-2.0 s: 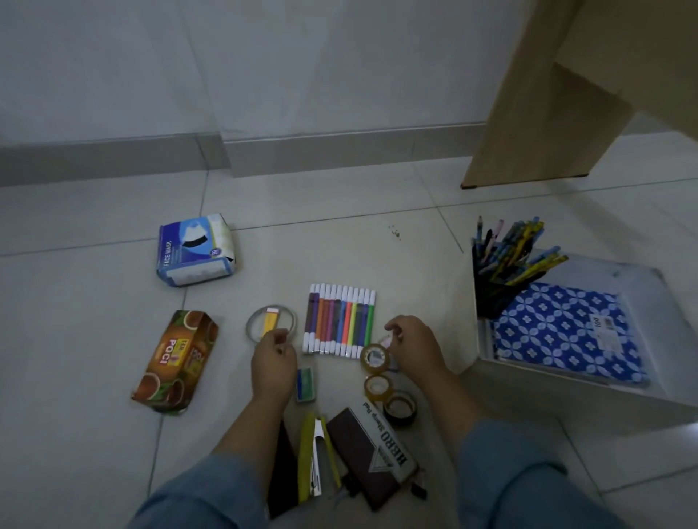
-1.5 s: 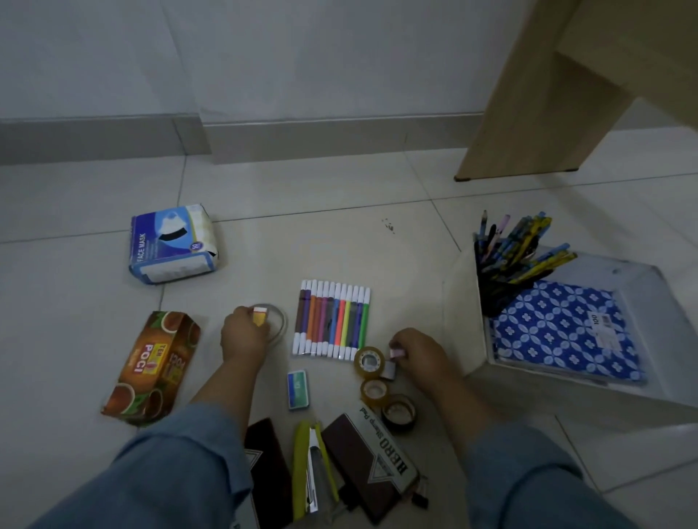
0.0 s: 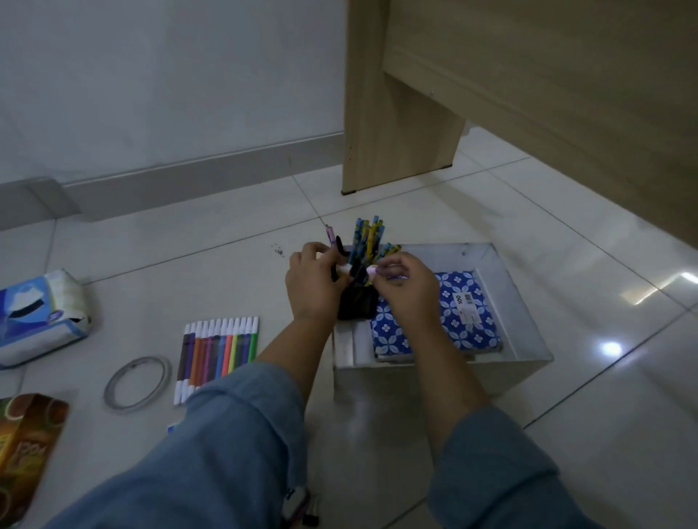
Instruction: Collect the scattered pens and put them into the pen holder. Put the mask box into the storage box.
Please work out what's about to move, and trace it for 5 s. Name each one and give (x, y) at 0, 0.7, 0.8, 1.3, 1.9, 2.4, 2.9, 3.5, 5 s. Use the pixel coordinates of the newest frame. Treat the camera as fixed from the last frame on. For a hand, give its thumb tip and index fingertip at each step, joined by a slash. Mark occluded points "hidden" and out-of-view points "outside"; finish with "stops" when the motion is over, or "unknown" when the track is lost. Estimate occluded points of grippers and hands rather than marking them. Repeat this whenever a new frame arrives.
small pink case with white cap: (381, 272) (351, 275) (351, 276) (351, 284) hidden hidden hidden hidden hidden
blue and white face mask box: (39, 317) (39, 317) (39, 317) (39, 317) (39, 317) (39, 317) (38, 314) (153, 252) hidden
left hand: (345, 273)/(339, 259) (337, 299)/(336, 282) (336, 299)/(335, 281) (335, 299)/(335, 280) (254, 317)/(252, 302) (54, 354)/(34, 345) (36, 324)/(5, 353) (152, 281)/(108, 272) (342, 344)/(329, 298)
right hand: (371, 269)/(379, 267) (351, 273)/(360, 279) (350, 273)/(355, 271) (365, 285)/(358, 278) (318, 297)/(304, 287) (194, 358)/(194, 351) (204, 357)/(207, 335) (175, 262)/(228, 261) unknown

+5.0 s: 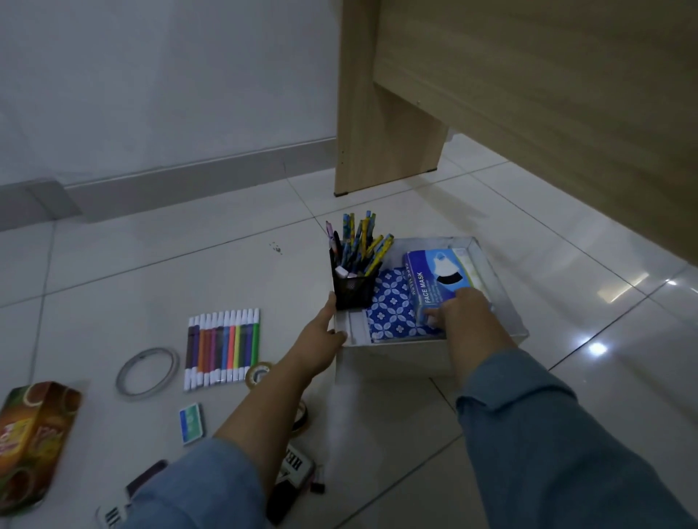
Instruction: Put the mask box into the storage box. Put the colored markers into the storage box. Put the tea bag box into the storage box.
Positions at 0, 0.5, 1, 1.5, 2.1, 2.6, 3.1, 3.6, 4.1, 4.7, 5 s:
blue and white face mask box: hidden (444, 287) (431, 306) stops
pack of colored markers: (222, 348) (222, 348) (224, 345) (228, 303) (429, 239) (445, 279) (449, 275) stops
orange Poci tea box: (33, 445) (33, 445) (33, 445) (33, 445) (33, 445) (33, 445) (33, 445) (33, 445) (96, 376) (380, 279) (412, 302)
left hand: (344, 327)/(331, 286) (345, 328)/(330, 299) (211, 370)/(188, 370) (219, 333)/(212, 325) (303, 270)/(306, 265) (357, 306)/(331, 282) (358, 304)/(332, 281) (128, 375)/(93, 356) (102, 391)/(74, 393) (353, 273)/(364, 279) (363, 325)/(346, 290)

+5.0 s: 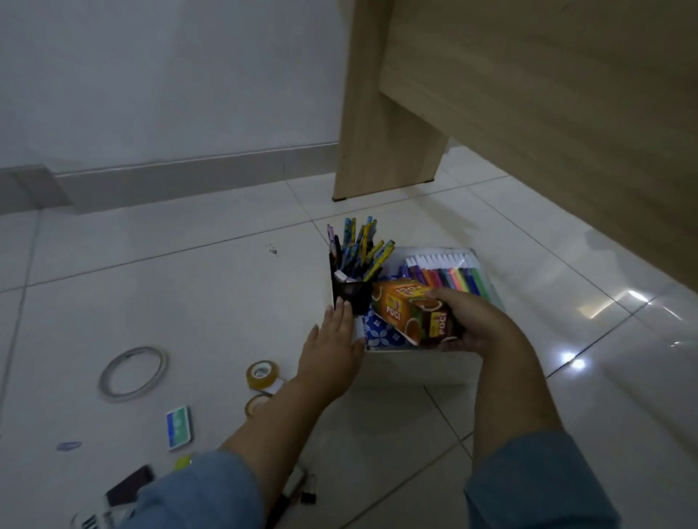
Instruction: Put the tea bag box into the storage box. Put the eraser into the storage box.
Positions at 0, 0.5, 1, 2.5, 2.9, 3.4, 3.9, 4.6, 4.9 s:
orange Poci tea box: (412, 311) (400, 315) (393, 305) (389, 295) stops
maroon Hero stamp pad: (289, 489) (289, 489) (289, 489) (289, 489) (255, 474) (250, 454) (249, 397) (323, 317) (405, 282)
maroon Hero stamp pad: (116, 498) (116, 498) (116, 498) (116, 498) outside outside (116, 437) (274, 329) (377, 249)
left hand: (362, 331)/(345, 296) (362, 333)/(347, 296) (360, 334)/(345, 297) (218, 369)/(219, 351) (149, 434)/(133, 439) outside/(122, 492) (144, 399)/(142, 394) (293, 261)/(306, 287) (341, 287)/(315, 292)
right hand: (424, 292)/(426, 301) (404, 291)/(409, 303) (405, 288)/(414, 292) (247, 415)/(266, 420) (227, 495)/(277, 411) (219, 493)/(258, 405) (245, 401)/(262, 373) (315, 310)/(305, 295) (400, 284)/(401, 254)

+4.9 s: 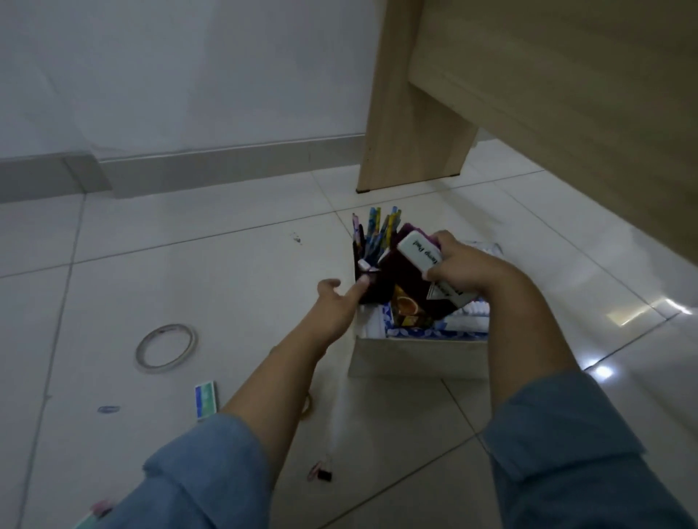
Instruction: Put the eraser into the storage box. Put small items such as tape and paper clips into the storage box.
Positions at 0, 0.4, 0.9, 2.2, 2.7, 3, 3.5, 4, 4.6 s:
maroon Hero stamp pad: (428, 273) (404, 290) (381, 303) (378, 314) (376, 320) stops
yellowish tape roll: (283, 356) (283, 356) (283, 356) (283, 356) (283, 356) (283, 356) (285, 343) (284, 298) (377, 306)
yellowish tape roll: (271, 387) (271, 387) (271, 387) (271, 387) (271, 387) (271, 387) (266, 387) (272, 301) (373, 311)
left hand: (364, 273)/(339, 278) (356, 317)/(353, 299) (356, 317)/(352, 300) (357, 316)/(350, 298) (333, 319)/(333, 313) (249, 361)/(246, 355) (269, 387)/(265, 367) (280, 309)/(278, 290) (368, 332)/(354, 302)
right hand: (423, 274)/(425, 244) (400, 286)/(412, 275) (387, 310)/(396, 297) (402, 317)/(405, 313) (392, 306)/(394, 309) (277, 333)/(264, 325) (279, 350)/(270, 329) (280, 290)/(274, 280) (369, 311)/(382, 299)

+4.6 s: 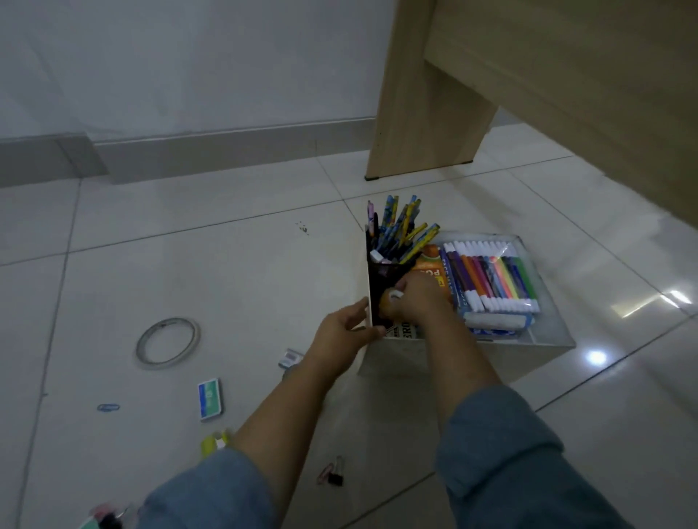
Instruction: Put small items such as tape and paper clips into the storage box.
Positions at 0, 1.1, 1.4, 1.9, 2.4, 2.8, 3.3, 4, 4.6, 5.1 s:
black tape roll: hidden (299, 382) (265, 381) (279, 312) (349, 301) (386, 293) (386, 325) (388, 330) stops
thin yellowish tape roll: (307, 402) (307, 402) (303, 403) (347, 260) (381, 289) stops
left hand: (383, 330)/(367, 298) (297, 373)/(287, 351) (257, 373)/(254, 362) (271, 309)/(271, 300) (336, 294)/(338, 285) (373, 280)/(367, 274) (366, 315)/(363, 305) (191, 392)/(190, 382) outside/(108, 527) (24, 461)/(1, 470)
right hand: (383, 308)/(396, 295) (314, 317)/(311, 319) (293, 416)/(303, 374) (335, 263)/(346, 254) (374, 296)/(391, 275) (396, 291)/(394, 285) (393, 314)/(411, 306) (280, 341)/(280, 344) (173, 418)/(165, 416) outside

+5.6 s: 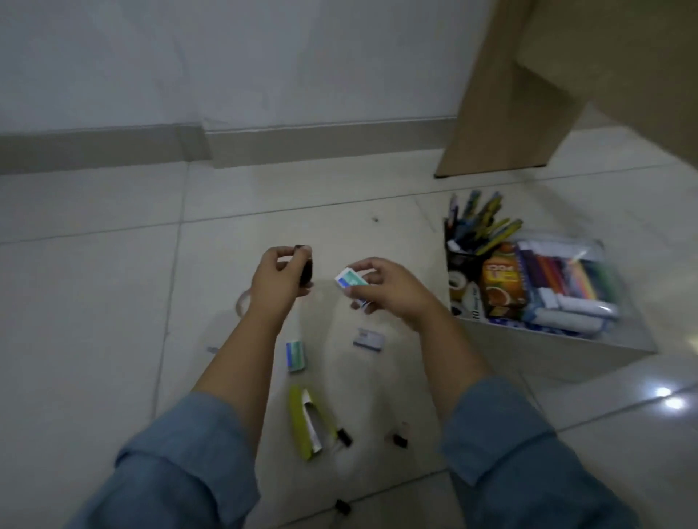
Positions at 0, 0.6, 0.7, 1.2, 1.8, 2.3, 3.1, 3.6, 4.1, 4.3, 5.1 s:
black tape roll: (302, 266) (452, 278) (451, 280) (448, 276) (462, 310) stops
small green and blue box: (352, 285) (479, 291) (475, 290) (473, 291) (473, 290) (473, 290) (473, 290) hidden hidden hidden hidden
small green and blue box: (296, 356) (296, 356) (296, 356) (296, 356) (296, 356) (314, 329) (346, 282) (440, 252) (473, 288) stops
white and blue eraser: (369, 339) (369, 339) (369, 339) (369, 339) (369, 339) (369, 339) (360, 270) (440, 242) (473, 282) stops
left hand: (305, 245)/(299, 252) (460, 269)/(446, 265) (458, 270)/(444, 267) (464, 279)/(447, 257) (450, 295)/(439, 283) (313, 349)/(281, 337) (340, 287)/(338, 270) (430, 241)/(423, 230) (453, 308)/(443, 273) stops
right hand: (346, 293)/(347, 273) (483, 291)/(484, 287) (484, 284)/(482, 284) (482, 278)/(481, 283) (465, 309)/(481, 302) (467, 263)/(466, 274) (363, 269)/(360, 267) (451, 246)/(444, 244) (478, 274)/(484, 287) (479, 271)/(488, 277) (485, 281)/(485, 280)

